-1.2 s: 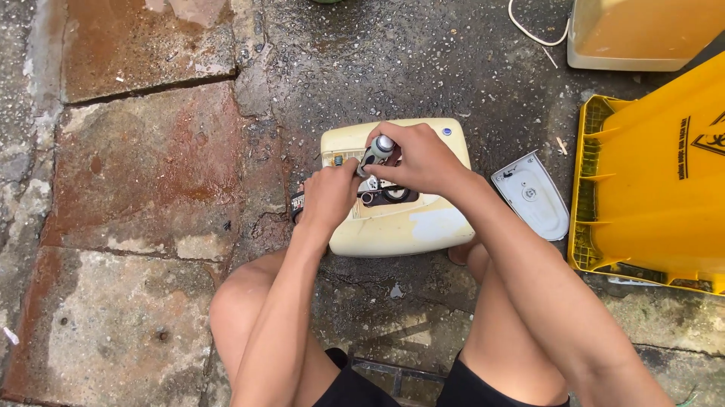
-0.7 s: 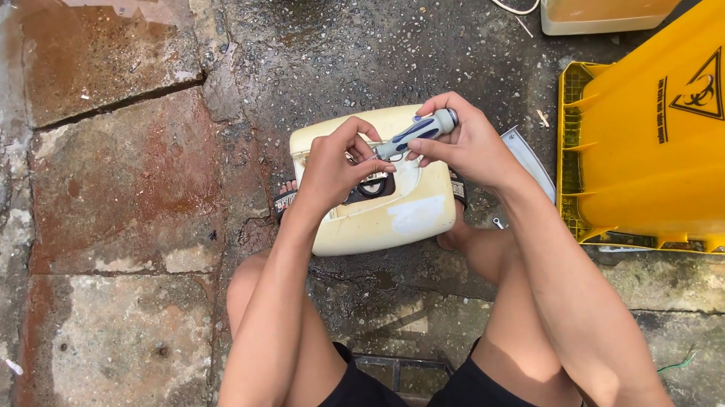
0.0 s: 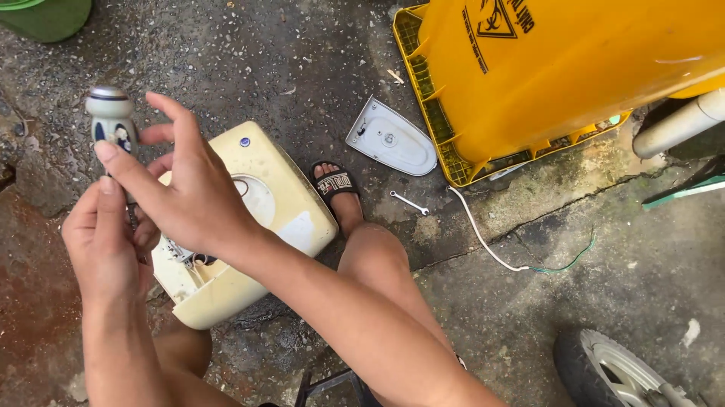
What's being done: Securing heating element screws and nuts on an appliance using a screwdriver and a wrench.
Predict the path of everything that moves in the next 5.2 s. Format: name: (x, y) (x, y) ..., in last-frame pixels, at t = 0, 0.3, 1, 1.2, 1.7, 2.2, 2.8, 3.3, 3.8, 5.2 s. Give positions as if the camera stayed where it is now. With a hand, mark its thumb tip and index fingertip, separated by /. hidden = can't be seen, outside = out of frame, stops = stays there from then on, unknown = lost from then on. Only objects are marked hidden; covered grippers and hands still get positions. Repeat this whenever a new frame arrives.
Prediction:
grey and blue screwdriver: (119, 153) (89, 146) (144, 197) (138, 197) (26, 179) (19, 246) (204, 252) (288, 191) (394, 156) (399, 143)
white power cable with coloured wires: (498, 260) (498, 260) (498, 260) (498, 260) (498, 260) (498, 260) (498, 260) (498, 260) (498, 260) (509, 245)
small dark screw: hidden hidden (358, 132) (361, 135) (367, 144) (381, 137) (268, 288) hidden hidden hidden
left hand: (106, 184)/(131, 197) (74, 165)/(119, 153) (129, 213)/(155, 203) (121, 213)/(153, 202) (13, 191)/(42, 171) (11, 247)/(40, 233) (225, 269)/(222, 246) (277, 205)/(298, 199) (277, 229)/(265, 210) (278, 234)/(268, 211)
right hand: (112, 161)/(157, 97) (137, 117)/(157, 51) (366, 139)/(366, 129) (363, 140)/(364, 134) (372, 145)/(374, 144) (388, 139)/(399, 140) (273, 290)/(270, 276) (315, 221)/(309, 222) (397, 167)/(395, 170) (456, 207)/(463, 209)

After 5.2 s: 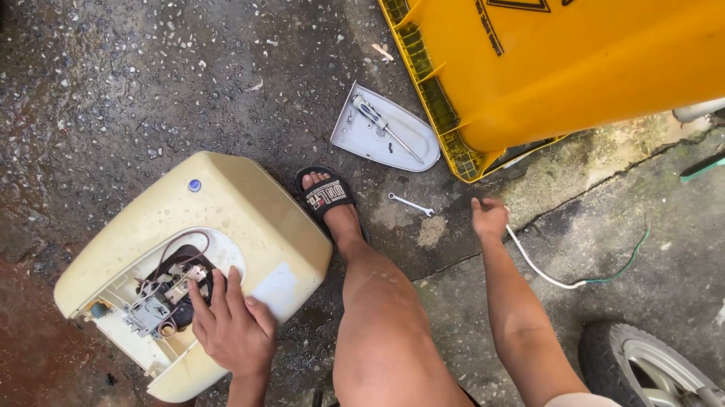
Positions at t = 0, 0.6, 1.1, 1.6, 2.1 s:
white power cable with coloured wires: (546, 277) (576, 289) hidden hidden hidden
left hand: (247, 299)/(231, 271) (234, 329)/(213, 303) unknown
right hand: (476, 202)/(484, 203) (535, 220)/(528, 212) unknown

